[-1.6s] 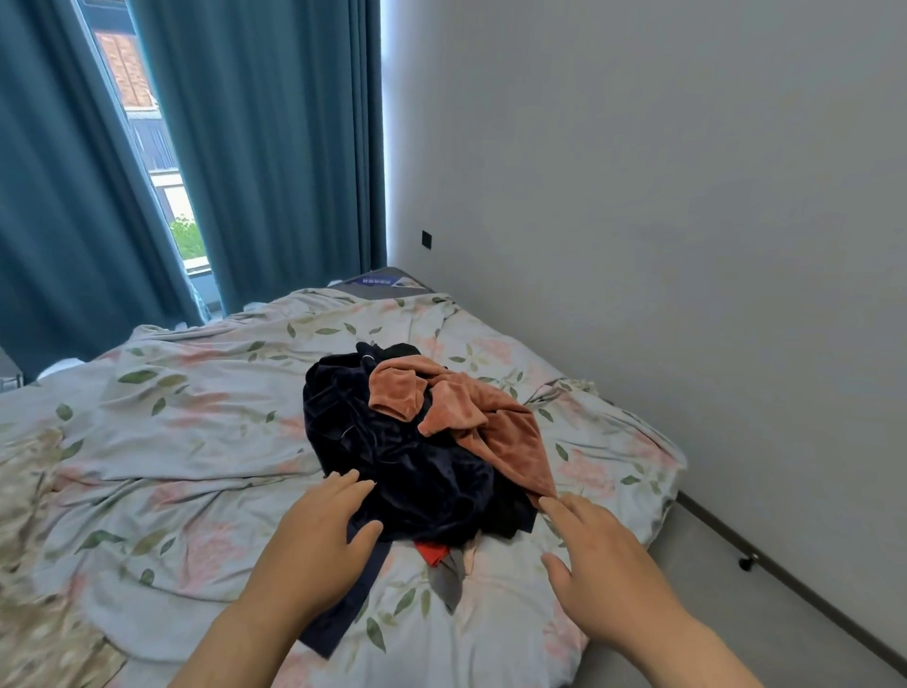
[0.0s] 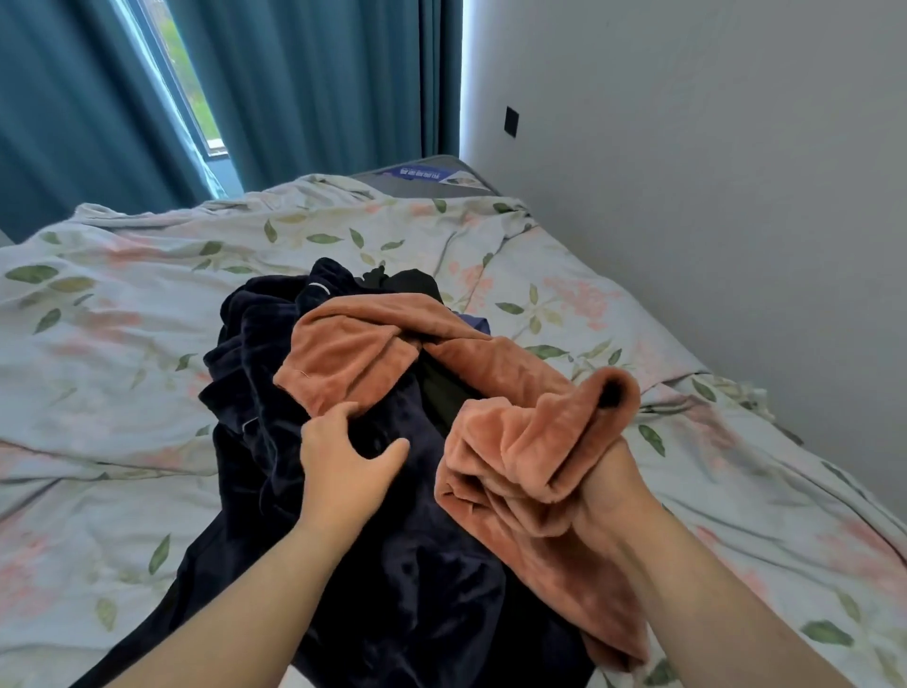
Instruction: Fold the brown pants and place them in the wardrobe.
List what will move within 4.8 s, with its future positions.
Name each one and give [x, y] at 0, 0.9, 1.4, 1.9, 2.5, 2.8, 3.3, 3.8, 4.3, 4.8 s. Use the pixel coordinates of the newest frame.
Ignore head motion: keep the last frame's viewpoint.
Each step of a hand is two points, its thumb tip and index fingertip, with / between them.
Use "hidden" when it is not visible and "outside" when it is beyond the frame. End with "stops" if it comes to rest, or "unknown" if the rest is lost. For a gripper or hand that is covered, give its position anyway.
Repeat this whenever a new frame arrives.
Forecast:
brown fleece pants: [503, 426] [523, 466] [702, 485] [790, 500] hidden hidden hidden hidden hidden hidden
left hand: [412, 438]/[362, 404] [539, 571]/[506, 499] [721, 483]/[742, 471] outside unknown
right hand: [543, 410]/[531, 431] [575, 611]/[595, 569] [885, 466]/[797, 451] outside/[841, 648] unknown

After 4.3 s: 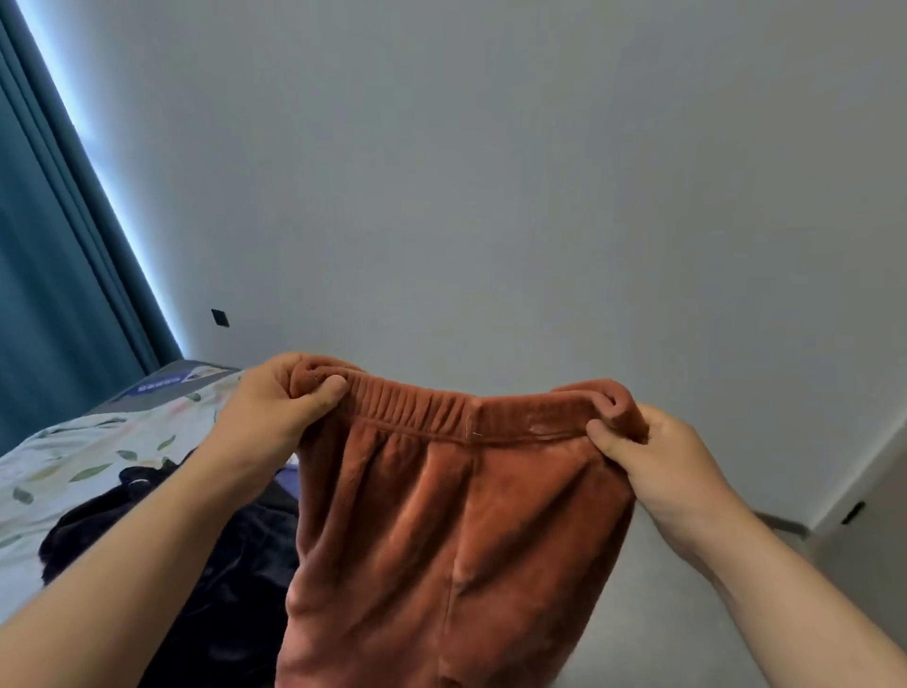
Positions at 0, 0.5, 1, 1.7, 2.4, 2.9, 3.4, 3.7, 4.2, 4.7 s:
brown fleece pants: [453, 539] [452, 686] outside outside outside outside outside outside outside outside
left hand: [340, 382]/[353, 378] [362, 554]/[370, 557] [182, 582]/[168, 588] outside outside outside outside outside outside outside
right hand: [584, 422]/[576, 415] [554, 596]/[551, 581] outside outside outside outside outside outside outside outside

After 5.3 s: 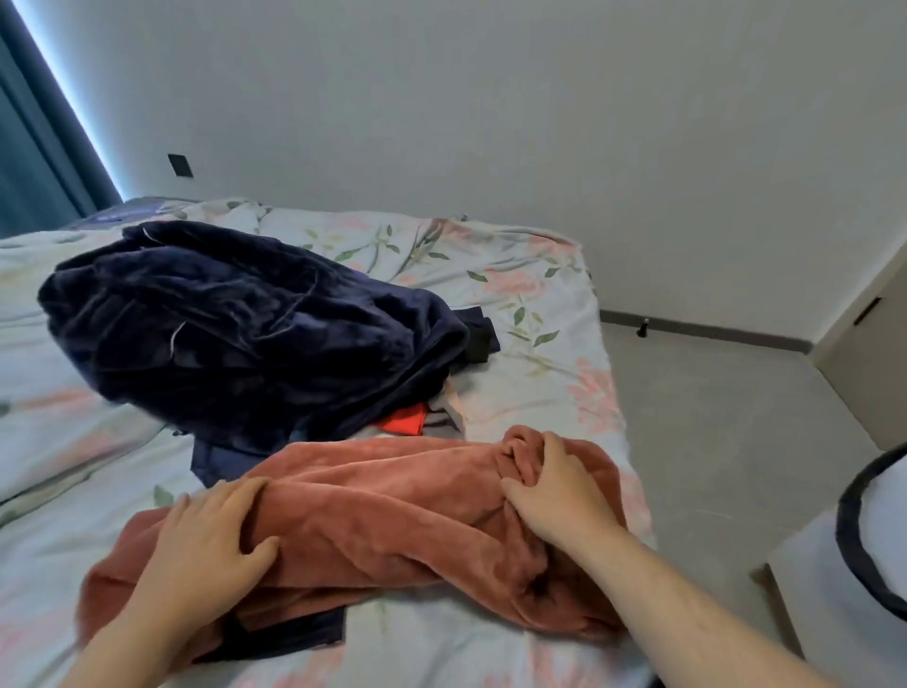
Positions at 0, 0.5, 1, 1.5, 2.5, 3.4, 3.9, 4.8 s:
brown fleece pants: [390, 525] [388, 541] [384, 536] [399, 515] [338, 536] [300, 552] [291, 552] [283, 578]
left hand: [276, 538]/[263, 490] [178, 550]/[182, 535] [173, 556]/[178, 552] [281, 530]/[274, 540] [50, 487]/[32, 483] outside [206, 604]/[231, 584] [200, 574]/[203, 498]
right hand: [504, 475]/[540, 441] [291, 567]/[329, 466] [299, 467]/[295, 467] [421, 406]/[424, 398] [417, 444]/[424, 435] [406, 472]/[409, 465] [366, 440]/[366, 435] [335, 520]/[351, 483]

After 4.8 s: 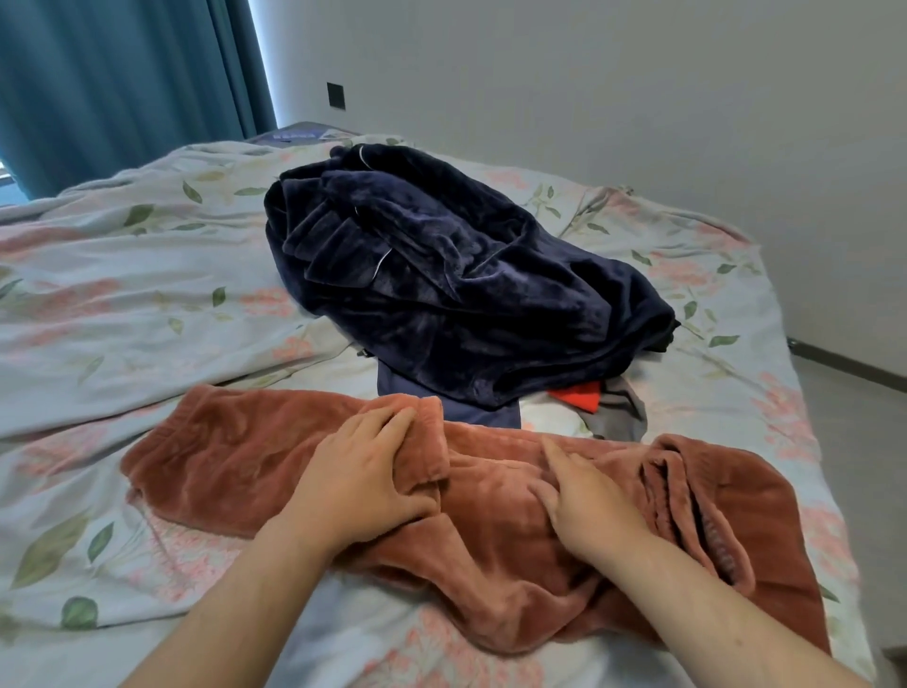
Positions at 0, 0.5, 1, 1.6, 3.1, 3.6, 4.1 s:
brown fleece pants: [482, 518] [456, 503] [464, 497] [518, 504] [344, 470] [345, 469] [650, 512]
left hand: [420, 494]/[412, 423] [169, 436]/[153, 436] [391, 421]/[381, 398] [728, 487]/[718, 541] [193, 406]/[189, 406] [220, 420]/[209, 439] [499, 437]/[492, 443]
right hand: [532, 477]/[538, 443] [545, 404]/[546, 413] [644, 507]/[701, 461] [710, 549]/[688, 517] [415, 531]/[415, 500] [498, 477]/[503, 465] [869, 549]/[856, 528]

